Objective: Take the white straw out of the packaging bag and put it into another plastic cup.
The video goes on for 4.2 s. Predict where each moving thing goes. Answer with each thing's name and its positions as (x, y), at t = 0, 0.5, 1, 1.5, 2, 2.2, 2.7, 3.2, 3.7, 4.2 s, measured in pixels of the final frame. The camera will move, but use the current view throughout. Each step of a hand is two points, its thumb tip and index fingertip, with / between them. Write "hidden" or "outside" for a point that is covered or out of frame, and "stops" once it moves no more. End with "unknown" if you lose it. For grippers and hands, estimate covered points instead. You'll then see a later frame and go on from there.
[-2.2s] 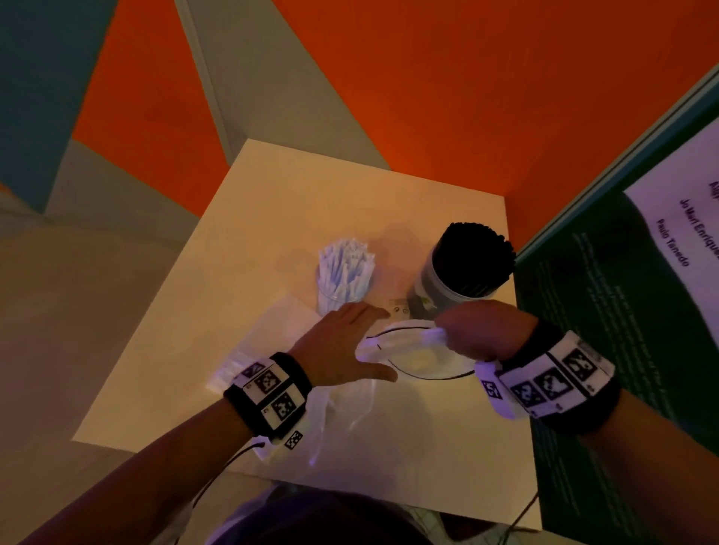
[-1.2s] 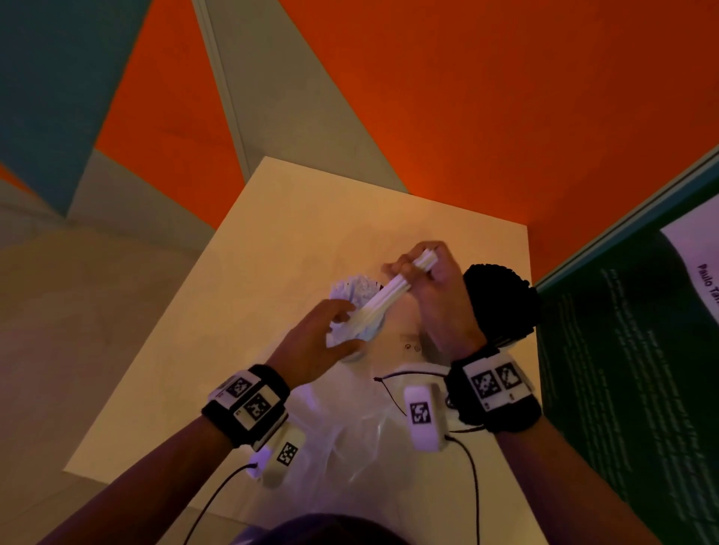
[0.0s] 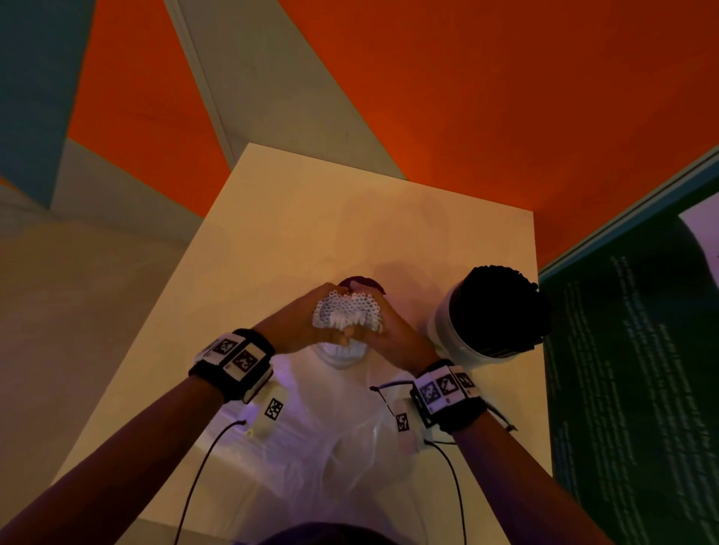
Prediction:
clear plastic packaging bag: (315, 444) (315, 444) (315, 444) (294, 474) (261, 515) (257, 520) (297, 511) stops
bunch of white straws: hidden hidden hidden hidden hidden hidden (410, 446) (373, 365) (370, 328) (372, 317)
left hand: (351, 338)/(349, 293) (356, 331)/(361, 284) (325, 377)/(303, 339) (334, 446)/(323, 439) (311, 458)/(303, 454) (314, 459)/(303, 451) (379, 483)/(376, 409) (351, 386)/(356, 378) (379, 354)/(378, 329) (348, 364)/(322, 300)
right hand: (347, 332)/(355, 290) (343, 339)/(349, 294) (380, 379)/(390, 356) (320, 459)/(318, 446) (301, 454)/(300, 435) (304, 452)/(302, 437) (447, 430)/(450, 428) (399, 317)/(404, 300) (367, 320)/(368, 313) (372, 285)/(382, 249)

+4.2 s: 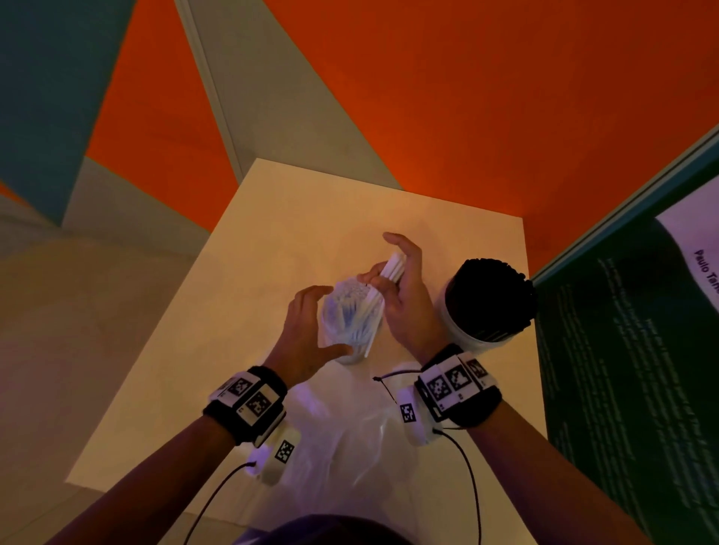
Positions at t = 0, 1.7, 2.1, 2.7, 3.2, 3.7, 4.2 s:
clear plastic packaging bag: (337, 438) (297, 474) (292, 470) (328, 444) stops
bunch of white straws: hidden hidden hidden (414, 408) (354, 367) (379, 315) (372, 292)
left hand: (354, 348)/(330, 290) (331, 428)/(330, 429) (327, 427)/(326, 428) (413, 450)/(410, 380) (349, 377)/(351, 374) (349, 358)/(344, 331) (337, 350)/(331, 334)

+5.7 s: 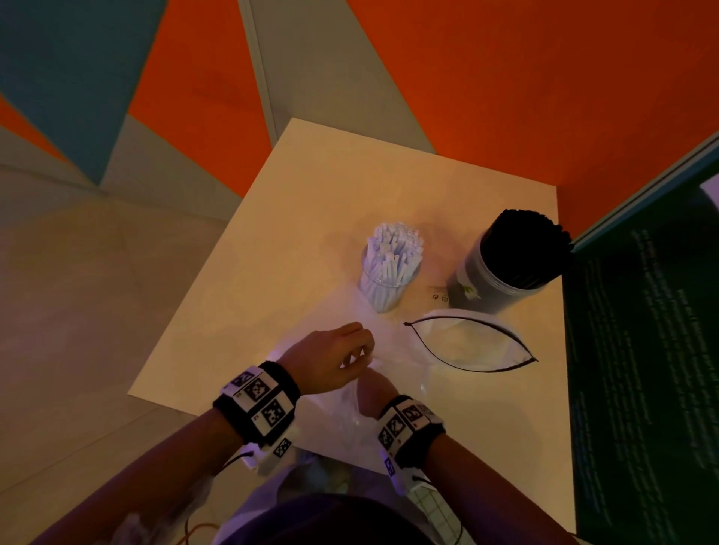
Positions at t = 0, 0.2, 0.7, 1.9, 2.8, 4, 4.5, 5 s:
clear plastic packaging bag: (335, 396) (336, 391) (351, 380) (375, 349) (375, 349) (375, 349) (350, 380) (332, 389)
bunch of white straws: hidden hidden (375, 370) (408, 258) hidden hidden hidden hidden
left hand: (370, 355)/(367, 354) (369, 355)/(368, 353) (376, 342)/(371, 339) (399, 277)/(400, 271) (399, 284)/(366, 222) (381, 284)/(355, 248) (381, 345)/(369, 346) (365, 345)/(357, 346)
right hand: (350, 386)/(351, 378) (351, 384)/(349, 369) (387, 379)/(397, 368) (408, 246)/(417, 227) (386, 273)/(389, 235) (420, 287)/(431, 258) (357, 378)/(356, 358) (349, 404)/(354, 369)

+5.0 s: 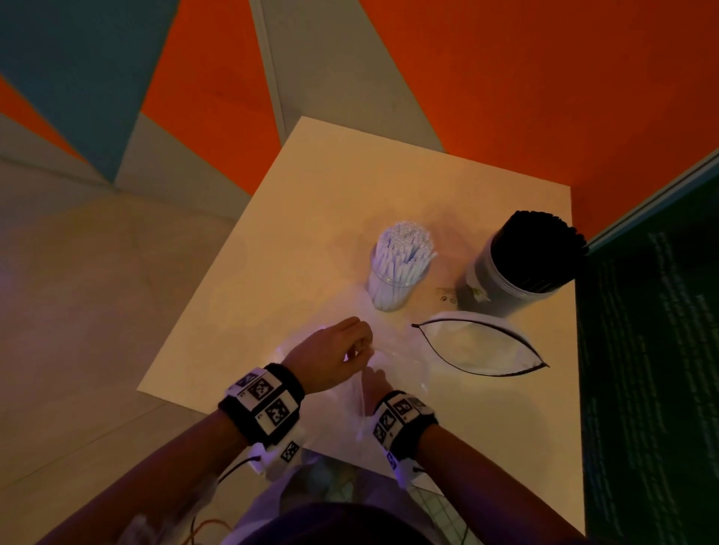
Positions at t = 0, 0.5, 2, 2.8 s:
clear plastic packaging bag: (337, 391) (343, 388) (367, 352) (367, 352)
left hand: (372, 347)/(364, 348) (375, 350)/(366, 348) (387, 306)/(385, 275) (382, 291)/(369, 271)
right hand: (355, 406)/(360, 370) (366, 381)/(364, 374) (451, 203)/(459, 189) (399, 255)/(393, 238)

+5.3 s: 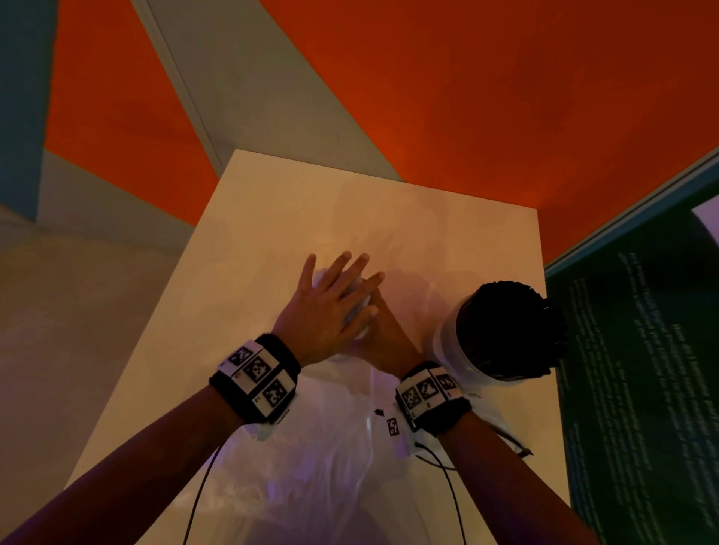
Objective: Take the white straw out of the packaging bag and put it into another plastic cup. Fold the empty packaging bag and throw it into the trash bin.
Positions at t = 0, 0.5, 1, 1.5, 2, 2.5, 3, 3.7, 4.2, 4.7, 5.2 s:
clear plastic packaging bag: (303, 449) (304, 454) (274, 446) (276, 430) (281, 427) (279, 432) (279, 436) (273, 450) (274, 453) (269, 468) (268, 478)
left hand: (372, 311)/(377, 275) (306, 415)/(293, 401) (262, 444)/(280, 392) (266, 511)/(271, 485) (254, 530)/(251, 490) (254, 521)/(250, 491) (268, 513)/(272, 472) (249, 506)/(252, 494) (259, 487)/(267, 471) (243, 515)/(251, 498) (257, 511)/(268, 487)
right hand: (338, 339)/(349, 292) (352, 350)/(388, 311) (325, 525)/(307, 499) (292, 500)/(288, 500) (295, 511)/(282, 503) (292, 495)/(283, 489) (295, 489)/(286, 484) (280, 495)/(276, 483) (276, 512)/(285, 488) (274, 509)/(285, 486) (289, 486)/(281, 476)

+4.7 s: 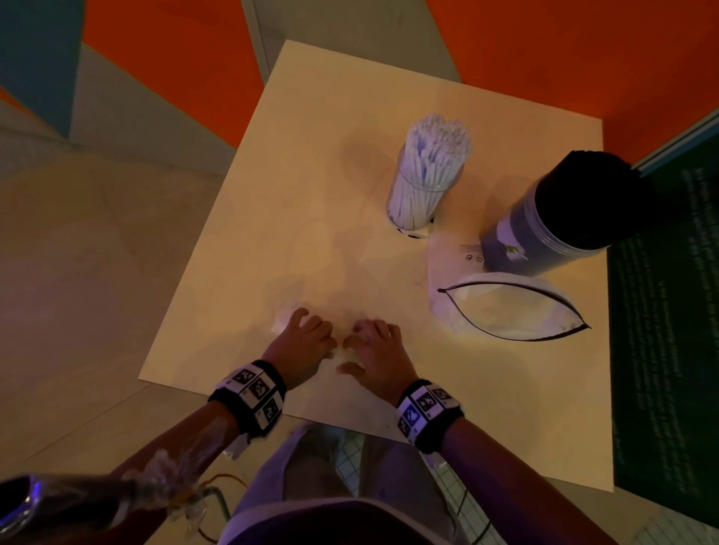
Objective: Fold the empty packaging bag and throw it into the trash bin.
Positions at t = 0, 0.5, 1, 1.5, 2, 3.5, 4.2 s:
clear plastic packaging bag: (338, 330) (338, 338) (344, 332) (403, 308) (514, 265) hidden hidden
frosted bag with black zipper: (502, 303) (502, 303) (502, 303) (502, 303) (495, 300) (443, 300) (439, 297)
left hand: (313, 371)/(320, 357) (328, 366)/(336, 349) (332, 312)/(348, 298) (390, 307)/(401, 285) (457, 300)/(482, 268) (418, 378)/(420, 301) (396, 362)/(412, 337)
right hand: (343, 365)/(349, 351) (354, 350)/(345, 343) (343, 332)/(358, 307) (404, 333)/(412, 313) (538, 283)/(540, 255) (426, 395)/(441, 349) (425, 377)/(429, 352)

